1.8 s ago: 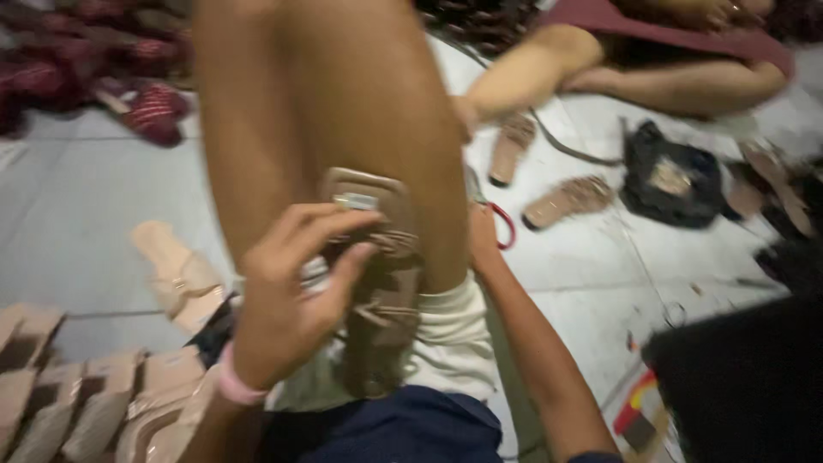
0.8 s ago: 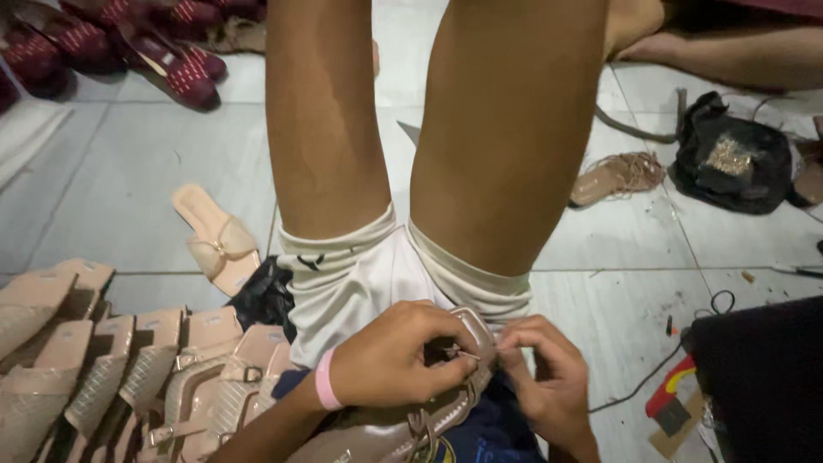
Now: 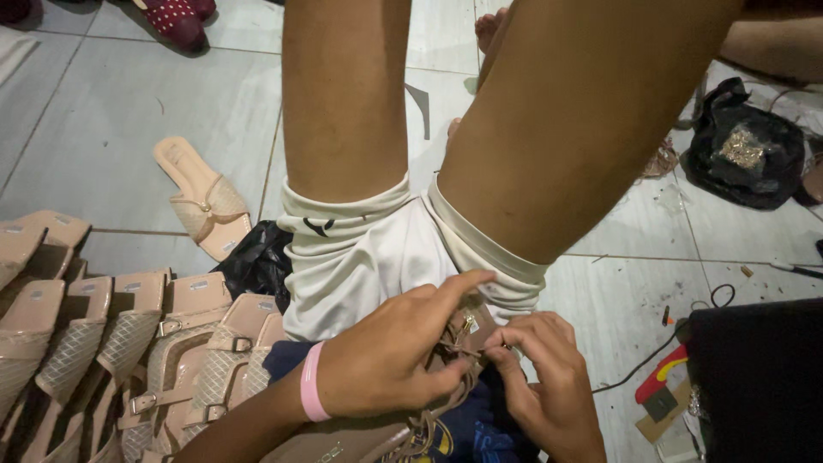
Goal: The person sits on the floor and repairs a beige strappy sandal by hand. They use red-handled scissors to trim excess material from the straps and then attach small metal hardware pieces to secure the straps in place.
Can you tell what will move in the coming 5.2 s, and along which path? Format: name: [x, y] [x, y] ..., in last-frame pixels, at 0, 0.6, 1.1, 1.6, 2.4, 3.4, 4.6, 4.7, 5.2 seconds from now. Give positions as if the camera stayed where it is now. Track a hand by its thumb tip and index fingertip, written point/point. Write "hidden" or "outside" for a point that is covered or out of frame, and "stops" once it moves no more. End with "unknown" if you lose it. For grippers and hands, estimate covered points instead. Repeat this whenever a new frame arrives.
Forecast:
beige strappy sandal: [396, 414] [403, 414] [404, 408] [403, 403] stops
left hand: [461, 372]/[483, 274] [478, 351]/[492, 273] [471, 343]/[484, 268] [478, 340]/[483, 281] [482, 341]/[495, 278] [480, 341]/[487, 293] [485, 339]/[486, 293] stops
right hand: [489, 349]/[496, 340] [495, 347]/[496, 343] [489, 342]/[494, 339] [491, 349]/[497, 337] [494, 348]/[496, 340] [529, 343]/[532, 327] [528, 348]/[523, 343] [535, 342]/[531, 338] [524, 354]/[526, 337]

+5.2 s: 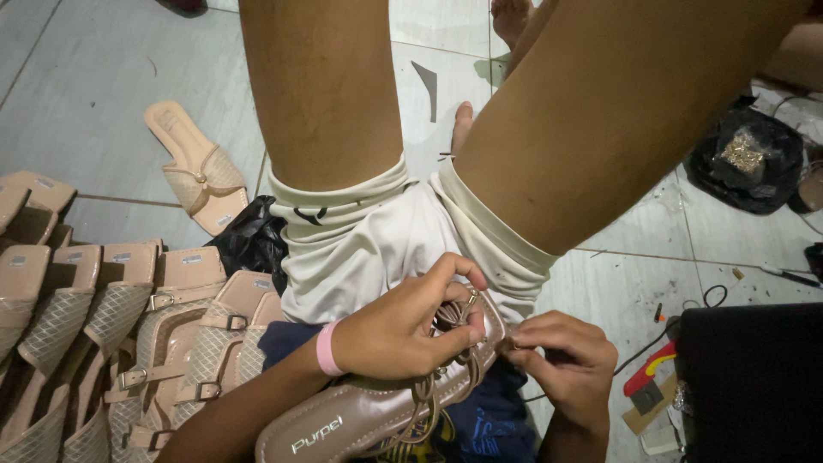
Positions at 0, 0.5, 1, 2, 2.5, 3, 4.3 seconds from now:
small gold metal end cap: hidden [495, 337] [492, 337] [485, 325] [487, 321] [479, 324] [490, 323]
left hand: [476, 334]/[479, 287] [479, 336]/[481, 289] [478, 335]/[472, 287] [467, 329]/[466, 279] [474, 322]/[468, 276] [457, 337]/[461, 267] [478, 318]/[462, 278]
right hand: [512, 351]/[515, 334] [497, 344]/[505, 327] [497, 341]/[503, 334] [487, 334]/[511, 330] [489, 330]/[518, 339] stops

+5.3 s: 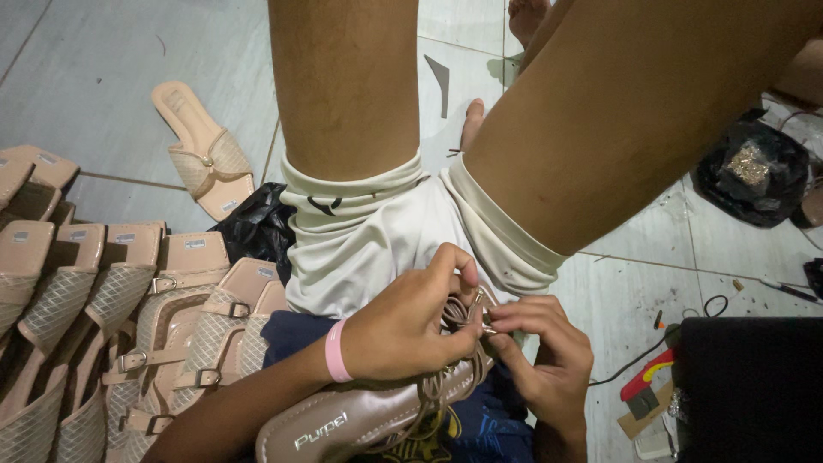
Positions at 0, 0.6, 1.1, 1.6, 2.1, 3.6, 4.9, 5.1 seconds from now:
beige strappy sandal: [388, 390] [392, 385] [390, 386] [389, 389] [390, 387] [394, 387] [460, 307] [639, 89]
left hand: [479, 324]/[468, 279] [468, 298]/[466, 257] [472, 311]/[477, 305] [472, 314]/[479, 310] [481, 321]/[469, 307] [482, 324]/[475, 313] [495, 243]/[504, 233] [646, 4]/outside
right hand: [489, 334]/[499, 324] [508, 318]/[502, 304] [492, 305]/[493, 292] [492, 307]/[497, 299] [495, 303]/[502, 290] [498, 313]/[496, 302] [549, 278]/[527, 280] [586, 265]/[563, 253]

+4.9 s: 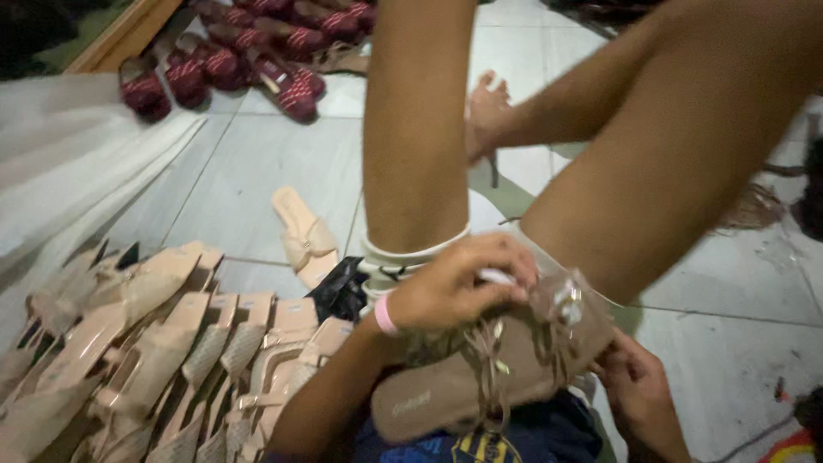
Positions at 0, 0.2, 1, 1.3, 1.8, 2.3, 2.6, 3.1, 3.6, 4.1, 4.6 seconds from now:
beige strappy sandal: [495, 363] [616, 160] outside outside [516, 110] stops
red-handled scissors: hidden [601, 216] [601, 216] [601, 216] [601, 216] [601, 216] [601, 216] [591, 229] [572, 268] [504, 271] [461, 244]
gray triangular material scrap: [494, 167] [494, 167] [494, 167] [494, 167] [494, 167] [494, 167] [472, 179] [428, 192] [436, 196] [440, 182] [453, 180]
left hand: [520, 301]/[527, 292] [605, 98]/[618, 84] outside outside [523, 69]/[523, 67] [479, 158]/[490, 148] [475, 163]/[480, 154] [435, 174]/[443, 163] [436, 179]/[446, 175] [443, 161]/[443, 169] [449, 161]/[448, 165]
right hand: [610, 340]/[591, 343] [655, 326]/[628, 313] [633, 314]/[654, 305] [621, 307]/[647, 292] [607, 275]/[636, 255] [570, 249]/[583, 245] [555, 232]/[564, 226] [574, 236]/[609, 228] [561, 276]/[589, 277] [501, 259]/[490, 273] [445, 238]/[458, 248]

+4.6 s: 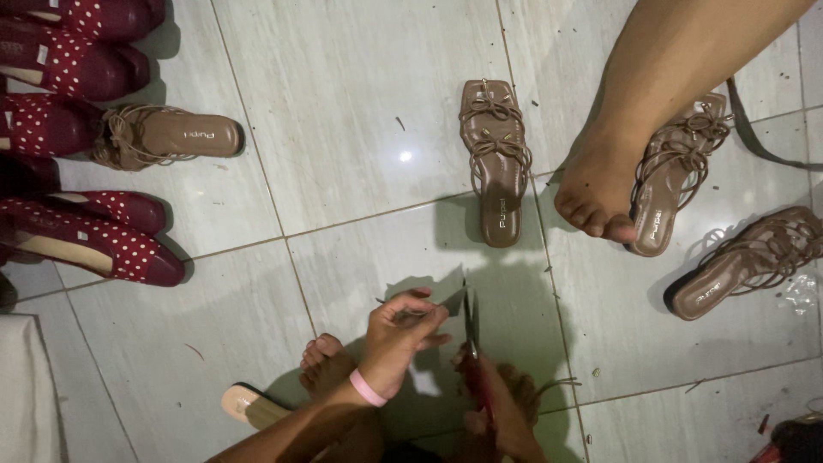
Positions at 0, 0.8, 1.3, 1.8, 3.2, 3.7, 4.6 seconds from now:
red-handled scissors: [473, 354] [466, 344] [461, 347] [459, 346] [462, 359] [457, 359] [487, 356]
gray triangular material scrap: [444, 304] [445, 291] [445, 289] [446, 296] [450, 313] [443, 320] [354, 238]
left hand: [437, 312]/[436, 309] [439, 311]/[449, 308] [438, 310]/[443, 298] [437, 314]/[443, 302] [443, 330]/[451, 326] [436, 335]/[445, 330] [439, 255]/[440, 243]
right hand: [460, 378]/[470, 354] [472, 385]/[445, 346] [470, 390]/[446, 341] [460, 352]/[447, 349] [456, 376]/[454, 368] [454, 377]/[451, 371] [484, 368]/[488, 362]

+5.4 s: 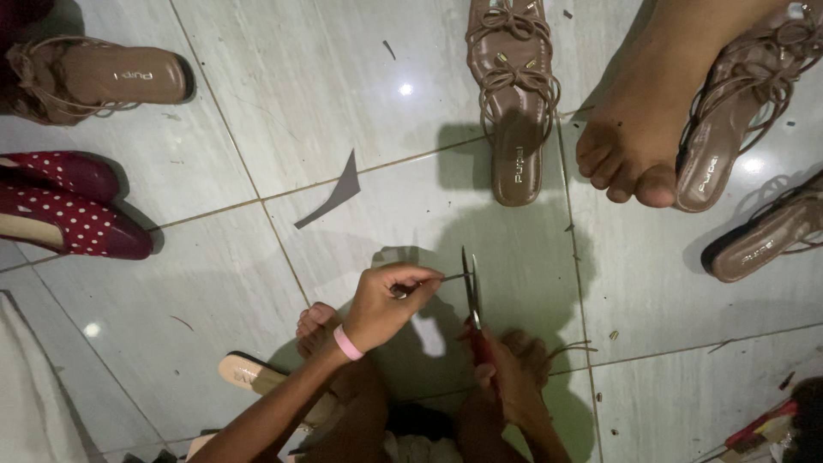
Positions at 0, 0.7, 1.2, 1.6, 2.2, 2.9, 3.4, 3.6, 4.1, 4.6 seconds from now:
red-handled scissors: [477, 328] [475, 327] [462, 334] [461, 335] [460, 336] [458, 336] stops
thin strip of material: [453, 277] [443, 282] [443, 285] [443, 287] [440, 281] [441, 287] [439, 283] stops
right hand: [483, 356]/[468, 328] [473, 357]/[470, 342] [469, 373]/[461, 352] [466, 371]/[461, 354] [469, 365]/[457, 354] [462, 363]/[461, 351] [464, 362]/[452, 352] [465, 342]/[445, 357] [458, 362]/[460, 358] [460, 368]/[452, 353]

